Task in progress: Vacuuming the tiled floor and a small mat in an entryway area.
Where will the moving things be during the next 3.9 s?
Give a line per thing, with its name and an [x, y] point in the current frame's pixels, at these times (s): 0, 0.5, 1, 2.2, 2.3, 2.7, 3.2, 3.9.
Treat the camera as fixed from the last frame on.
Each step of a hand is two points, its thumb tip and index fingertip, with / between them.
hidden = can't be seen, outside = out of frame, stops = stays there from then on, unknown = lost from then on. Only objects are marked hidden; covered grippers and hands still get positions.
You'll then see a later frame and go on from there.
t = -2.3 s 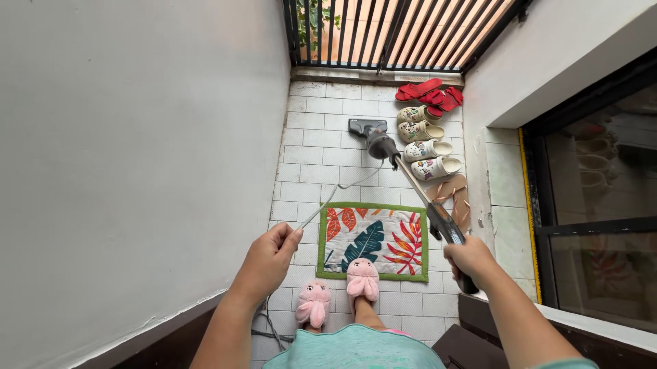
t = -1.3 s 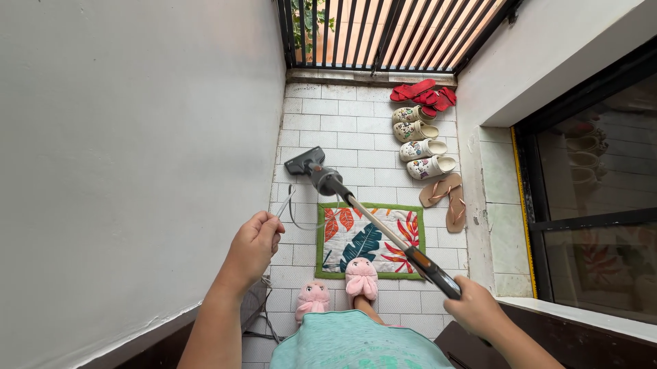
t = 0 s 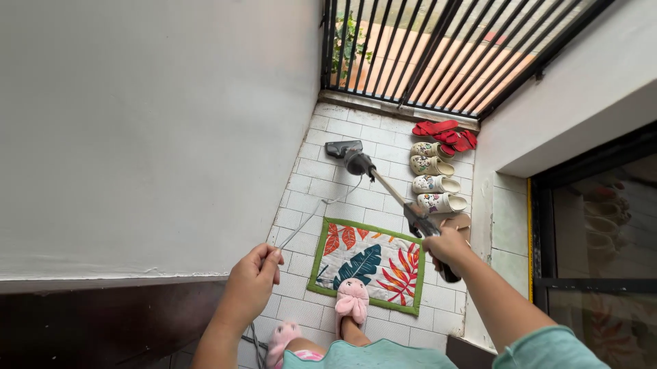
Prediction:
grey stick vacuum cleaner: [390, 190] [398, 258] outside outside outside outside outside outside
grey vacuum power cord: [293, 235] [282, 297] [245, 337] outside outside outside outside outside
left hand: [277, 252]/[280, 265] [260, 317]/[261, 332] [222, 356]/outside outside outside outside outside outside
right hand: [424, 247]/[430, 246] [428, 337]/[433, 347] outside outside outside outside outside outside

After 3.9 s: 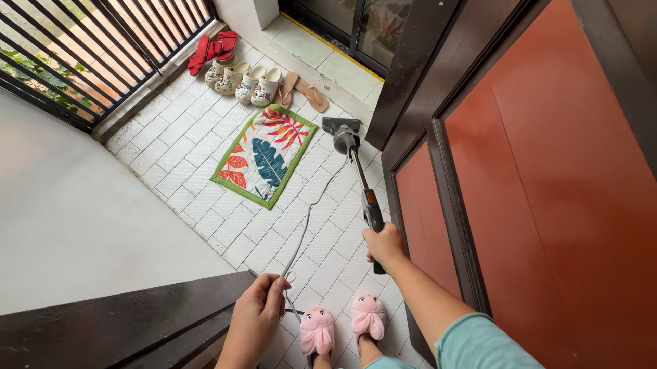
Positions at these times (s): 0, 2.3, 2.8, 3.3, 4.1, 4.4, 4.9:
grey stick vacuum cleaner: [361, 174] [336, 273] hidden hidden [405, 275] [402, 261] [389, 221]
grey vacuum power cord: [294, 256] [263, 252] [304, 240] [323, 249] [296, 249] [291, 252] [284, 215]
left hand: [281, 282]/[288, 291] [259, 266]/[270, 275] [291, 254]/[300, 265] [310, 264]/[316, 275] [285, 269]/[295, 278] [282, 271]/[292, 281] [284, 238]/[293, 236]
right hand: [366, 233]/[371, 237] [434, 363]/[422, 349] unknown

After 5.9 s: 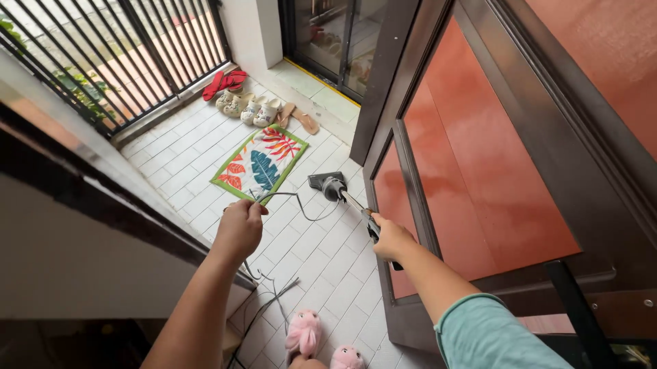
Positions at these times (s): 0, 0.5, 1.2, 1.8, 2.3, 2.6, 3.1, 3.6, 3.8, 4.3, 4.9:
grey stick vacuum cleaner: [354, 204] [367, 253] [332, 260] [283, 273] [259, 252] [296, 267] [338, 289] [309, 281] [345, 309] [403, 330] [370, 227]
grey vacuum power cord: [275, 194] [259, 195] [230, 221] [225, 223] [221, 223] [227, 220] [256, 213] [257, 213] [276, 212] [297, 222] [295, 228]
left hand: [257, 203]/[263, 211] [243, 206]/[250, 216] [218, 233]/[227, 240] [215, 234]/[226, 239] [209, 234]/[220, 240] [216, 232]/[226, 237] [243, 224]/[251, 229] [247, 223]/[257, 229] [265, 221]/[272, 227] [283, 230]/[290, 234] [281, 240]/[287, 244]
right hand: [385, 247]/[375, 212] [419, 305]/[393, 265] [388, 330]/[362, 282] [361, 323]/[324, 292] [324, 292]/[291, 268] [375, 310]/[339, 283] [430, 361]/[393, 320] [386, 347]/[353, 311] outside/[408, 348] outside [407, 287]/[402, 256]

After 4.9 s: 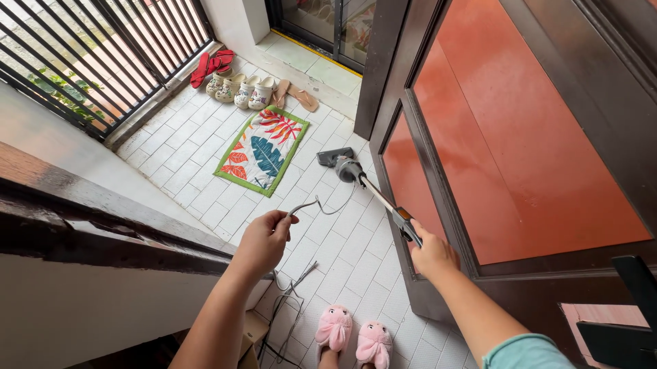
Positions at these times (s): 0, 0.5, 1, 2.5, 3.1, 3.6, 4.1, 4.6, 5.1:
grey stick vacuum cleaner: [378, 195] [419, 283] [421, 266] [371, 288] [416, 340] [400, 337] [408, 367] [392, 354] [447, 339]
grey vacuum power cord: [301, 206] [314, 204] [328, 203] [294, 214] [309, 226] [323, 251] [330, 281] [329, 273] [329, 272]
left hand: [288, 220]/[296, 223] [305, 216]/[313, 220] [317, 216]/[324, 219] [284, 228]/[294, 230] [296, 237]/[306, 240] [315, 267]/[324, 266] [320, 298]/[330, 297] [318, 292]/[329, 290] [317, 289]/[327, 287]
right hand: [423, 251]/[414, 220] outside/[475, 331] [503, 364]/[482, 315] [478, 346]/[445, 317] outside/[485, 366] outside outside outside outside

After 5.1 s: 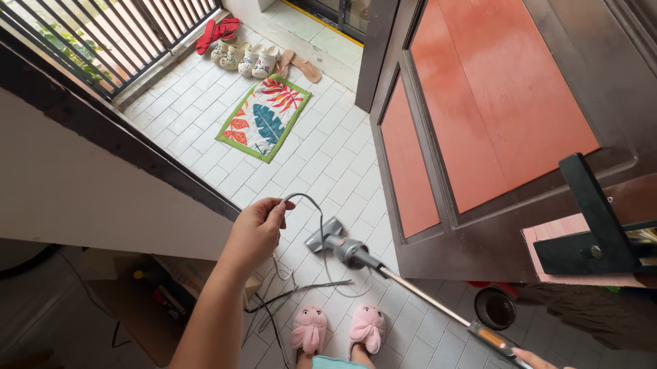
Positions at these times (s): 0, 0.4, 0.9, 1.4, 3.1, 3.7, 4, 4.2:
grey stick vacuum cleaner: [421, 295] [392, 233] [360, 198] [409, 281] hidden [350, 162] [329, 216] [310, 203]
grey vacuum power cord: [298, 195] [293, 191] [275, 192] [281, 182] [284, 126] [258, 124] [246, 128] [249, 128]
left hand: [284, 207]/[296, 209] [282, 204]/[293, 208] [263, 210]/[275, 212] [269, 194]/[280, 197] [273, 134]/[281, 141] [246, 137]/[257, 142] [237, 139]/[248, 142] [238, 139]/[250, 142]
right hand: outside/[518, 346] [458, 304]/[445, 263] [400, 253]/[398, 221] [465, 351]/[453, 325] unknown

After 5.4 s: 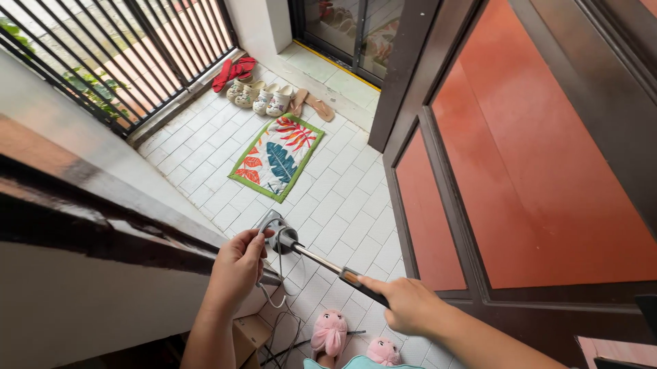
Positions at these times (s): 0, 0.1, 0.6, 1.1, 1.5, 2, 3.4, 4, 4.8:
grey stick vacuum cleaner: [318, 259] [305, 251] [317, 251] [423, 300] [428, 255] [394, 210] [325, 261] [317, 259] [294, 239]
grey vacuum power cord: [271, 222] [267, 224] [269, 222] [321, 210] [318, 212] [300, 214] [270, 219] stops
left hand: [262, 236]/[274, 237] [261, 237]/[273, 238] [261, 236]/[274, 237] [308, 221]/[317, 226] [303, 226]/[313, 230] [287, 231]/[298, 233] [262, 231]/[274, 231] stops
right hand: [395, 308]/[360, 277] [377, 295]/[344, 266] [394, 296]/[363, 266] outside/[500, 352] [482, 337]/[484, 296] [429, 272]/[428, 235] [405, 311]/[370, 277] [395, 303]/[362, 272] [357, 280]/[330, 250]

